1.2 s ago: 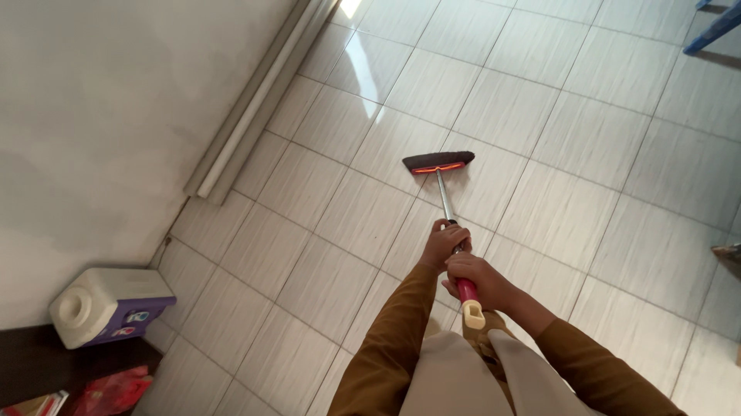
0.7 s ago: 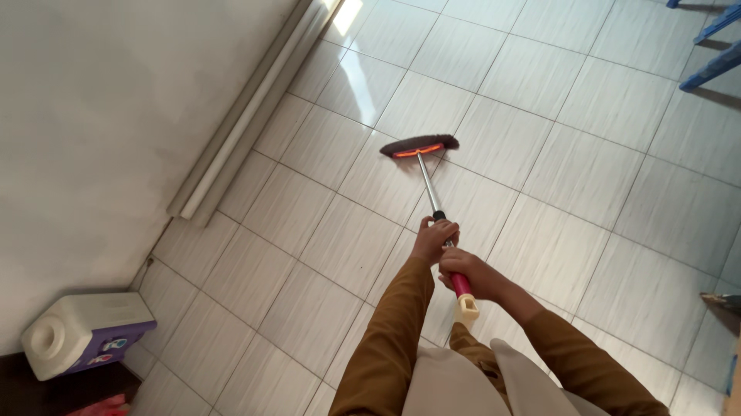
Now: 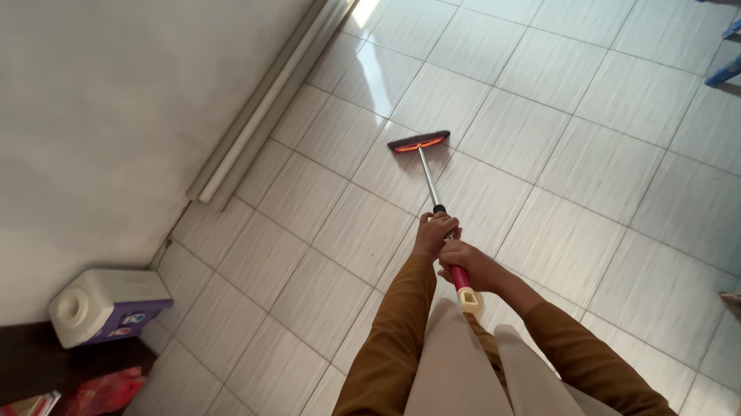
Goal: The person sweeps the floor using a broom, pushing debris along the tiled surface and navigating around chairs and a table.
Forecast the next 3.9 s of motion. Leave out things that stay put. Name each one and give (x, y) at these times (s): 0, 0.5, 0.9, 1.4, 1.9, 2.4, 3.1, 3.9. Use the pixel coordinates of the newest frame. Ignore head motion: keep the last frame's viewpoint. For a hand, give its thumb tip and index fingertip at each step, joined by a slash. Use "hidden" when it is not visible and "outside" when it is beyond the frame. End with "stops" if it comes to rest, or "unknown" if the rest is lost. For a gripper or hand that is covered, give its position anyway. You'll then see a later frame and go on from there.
broom with dark bristles and metal handle: (435, 198) (409, 264) (358, 284) (336, 271) (358, 237) (346, 222) (294, 172) (311, 100)
left hand: (458, 229)/(454, 229) (438, 282)/(431, 285) (387, 308)/(385, 309) (363, 304)/(361, 303) (388, 264)/(389, 257) (374, 256)/(366, 253) (334, 201)/(332, 201) (338, 137)/(338, 135)
right hand: (442, 274)/(446, 268) (408, 344)/(424, 342) (354, 376)/(364, 374) (336, 360)/(340, 357) (346, 316)/(354, 314) (327, 300)/(332, 296) (291, 234)/(295, 229) (299, 152)/(293, 148)

